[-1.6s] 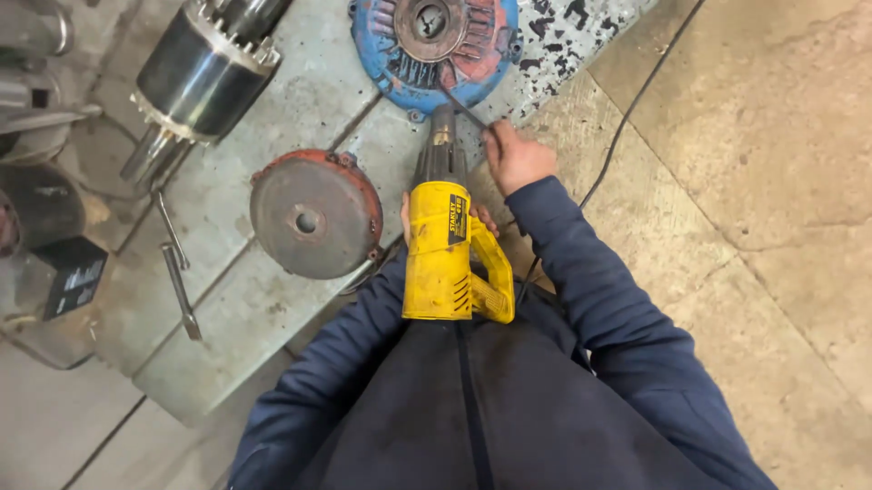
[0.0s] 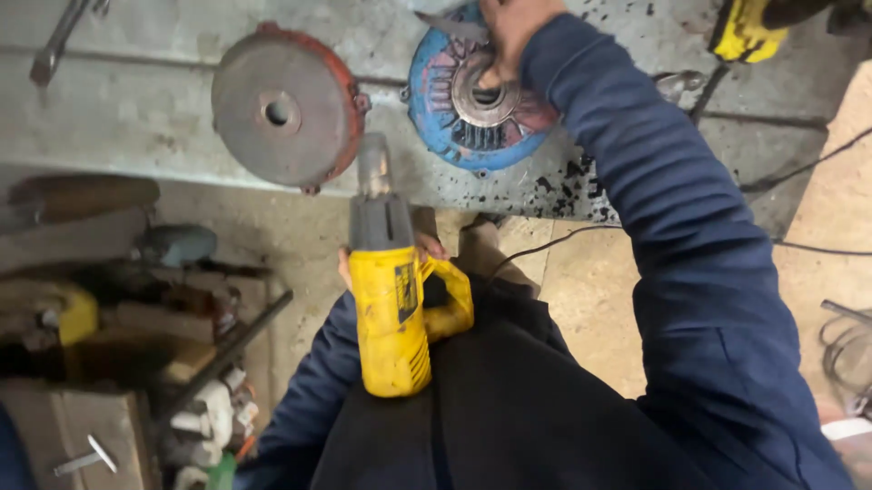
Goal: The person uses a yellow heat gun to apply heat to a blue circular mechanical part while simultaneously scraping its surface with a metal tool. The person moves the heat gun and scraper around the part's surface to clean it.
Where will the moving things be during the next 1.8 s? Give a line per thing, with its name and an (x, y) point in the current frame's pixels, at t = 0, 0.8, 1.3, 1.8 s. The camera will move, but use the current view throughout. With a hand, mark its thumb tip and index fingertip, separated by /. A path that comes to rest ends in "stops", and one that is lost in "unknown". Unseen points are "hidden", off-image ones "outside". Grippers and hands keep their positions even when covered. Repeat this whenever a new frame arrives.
yellow heat gun: (387, 289) (379, 238) (395, 241) (427, 264)
metal scraper knife: (466, 29) (483, 293) (532, 268) (528, 233)
left hand: (339, 252)/(422, 260) (382, 186)/(412, 237) (395, 185)/(429, 226) (420, 213)/(455, 250)
right hand: (486, 73)/(491, 5) (464, 326)/(498, 289) (525, 305)/(532, 280) (532, 273)/(544, 237)

